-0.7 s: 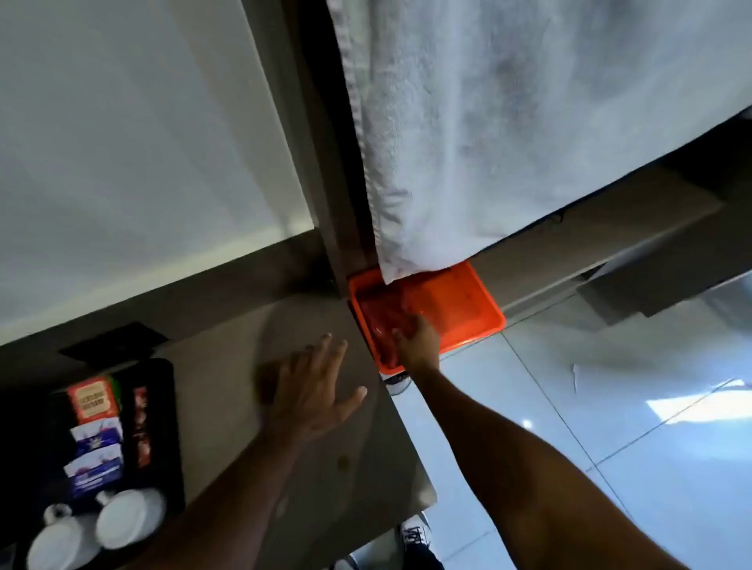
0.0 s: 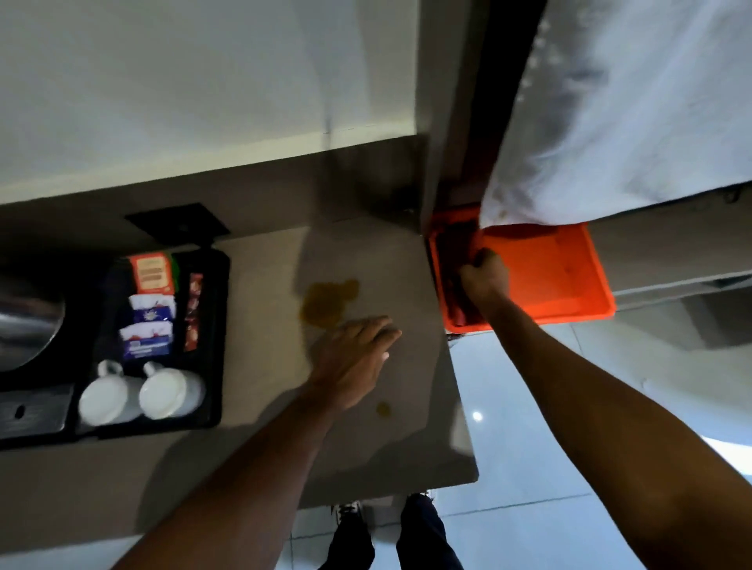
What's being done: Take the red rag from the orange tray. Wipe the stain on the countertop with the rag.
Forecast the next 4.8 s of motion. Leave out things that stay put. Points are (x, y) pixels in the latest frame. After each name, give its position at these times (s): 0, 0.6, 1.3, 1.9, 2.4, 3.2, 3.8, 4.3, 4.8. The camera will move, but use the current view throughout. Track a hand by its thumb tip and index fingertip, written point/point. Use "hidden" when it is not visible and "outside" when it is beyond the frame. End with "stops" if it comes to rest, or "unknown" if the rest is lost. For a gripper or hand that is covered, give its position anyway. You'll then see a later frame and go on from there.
red rag: (458, 268) (390, 297) (359, 287) (346, 263) (337, 332) (367, 398) (391, 401) (365, 359) (361, 465)
left hand: (383, 357)/(395, 330) (285, 395)/(274, 356) (288, 397)/(275, 357) (286, 394)/(274, 357) (285, 392)/(272, 358) (286, 395)/(273, 356) (265, 460)/(256, 418) (259, 466)/(251, 422) (251, 474)/(240, 428)
right hand: (461, 272)/(466, 267) (371, 321)/(389, 285) (328, 321)/(340, 283) (300, 294)/(318, 258) (300, 368)/(314, 325) (327, 442)/(340, 392) (337, 409)/(367, 365) (308, 375)/(338, 336) (305, 496)/(336, 445)

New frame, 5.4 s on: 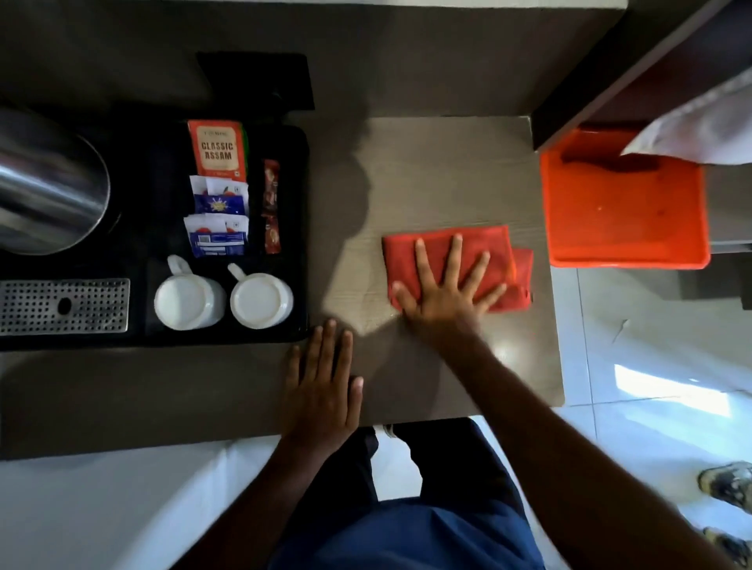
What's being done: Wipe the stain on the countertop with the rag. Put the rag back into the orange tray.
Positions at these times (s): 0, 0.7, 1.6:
red rag: (456, 269) (458, 328) (581, 222)
left hand: (353, 376)/(340, 333) (391, 340)/(363, 300) (525, 119)/(486, 66)
right hand: (396, 286)/(422, 247) (451, 408)/(441, 354) (605, 214)/(594, 201)

